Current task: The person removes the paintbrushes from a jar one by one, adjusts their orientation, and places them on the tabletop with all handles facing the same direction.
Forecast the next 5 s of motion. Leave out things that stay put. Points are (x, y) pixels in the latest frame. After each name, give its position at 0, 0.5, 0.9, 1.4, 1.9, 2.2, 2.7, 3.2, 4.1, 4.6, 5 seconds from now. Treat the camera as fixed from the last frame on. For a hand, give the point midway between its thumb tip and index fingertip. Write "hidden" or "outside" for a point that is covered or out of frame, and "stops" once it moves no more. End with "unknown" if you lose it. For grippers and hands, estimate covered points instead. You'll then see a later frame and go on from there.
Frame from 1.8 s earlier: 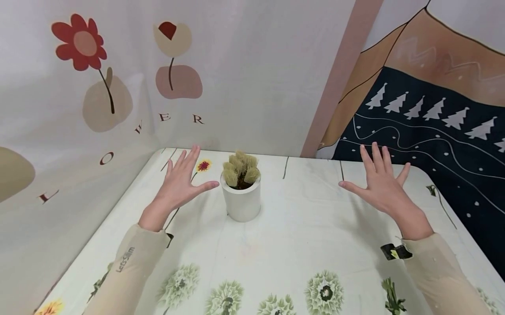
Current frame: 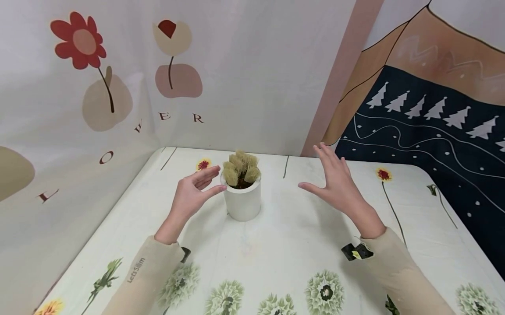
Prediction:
orange-handled paintbrush: hidden hidden (252, 175) (250, 176) (249, 166) (260, 150) (291, 146) (295, 162) (288, 179) (285, 186) (285, 185)
left hand: (215, 177) (217, 179) (218, 179) (218, 180) (218, 179) (220, 178) (224, 178) stops
right hand: (301, 165) (276, 166) (252, 171) (245, 173) (252, 149) (266, 126) (295, 116) (295, 134) (287, 156) (285, 167) (284, 168)

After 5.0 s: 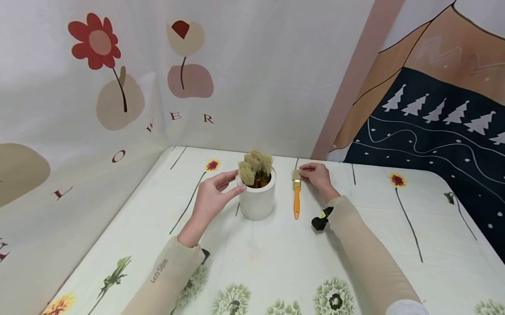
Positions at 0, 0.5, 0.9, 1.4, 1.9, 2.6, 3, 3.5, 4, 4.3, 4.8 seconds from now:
orange-handled paintbrush: hidden hidden hidden hidden hidden hidden (249, 175) (249, 174) (257, 173) (263, 166) (277, 153)
right hand: (293, 170) (299, 167) (298, 166) (290, 165) (280, 166) (254, 173) (244, 177) (244, 176) (254, 161) (265, 150) (284, 135)

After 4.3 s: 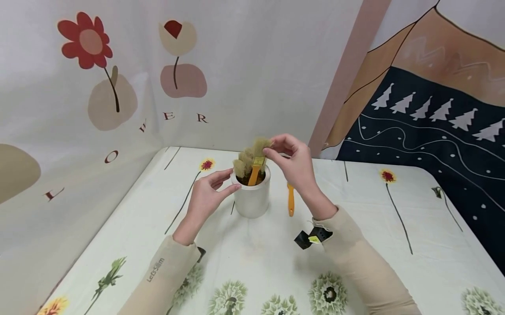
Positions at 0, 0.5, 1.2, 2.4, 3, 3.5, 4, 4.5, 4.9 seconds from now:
orange-handled paintbrush: (257, 164) (271, 151) (292, 148) (311, 164) (314, 174) (312, 183) (309, 187) stops
right hand: (259, 148) (277, 133) (299, 125) (314, 144) (313, 155) (310, 164) (306, 170) (304, 173) (304, 174)

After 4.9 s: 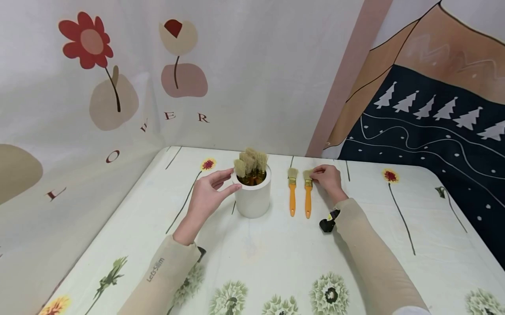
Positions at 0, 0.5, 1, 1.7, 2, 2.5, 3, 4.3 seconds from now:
right hand: (305, 174) (308, 172) (308, 169) (296, 161) (288, 159) (271, 160) (247, 167) (235, 168)

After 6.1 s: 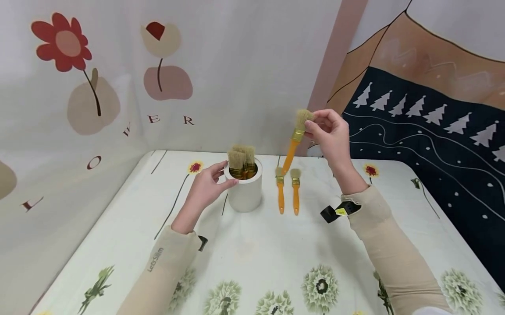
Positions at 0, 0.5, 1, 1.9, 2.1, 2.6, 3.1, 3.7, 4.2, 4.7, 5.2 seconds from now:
orange-handled paintbrush: (296, 140) (315, 151) (321, 161) (315, 179) (315, 181) (313, 184) (312, 186) (313, 185) (314, 181) stops
right hand: (301, 119) (316, 129) (319, 137) (311, 160) (310, 162) (309, 169) (307, 171) (306, 171) (308, 167) (306, 162) (302, 159)

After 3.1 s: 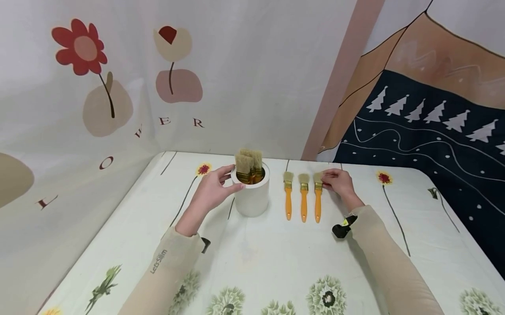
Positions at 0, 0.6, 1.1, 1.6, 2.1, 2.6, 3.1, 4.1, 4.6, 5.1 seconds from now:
right hand: (316, 175) (315, 176) (317, 172) (316, 167) (312, 163) (302, 160) (286, 158) (249, 161) (242, 164) (242, 163)

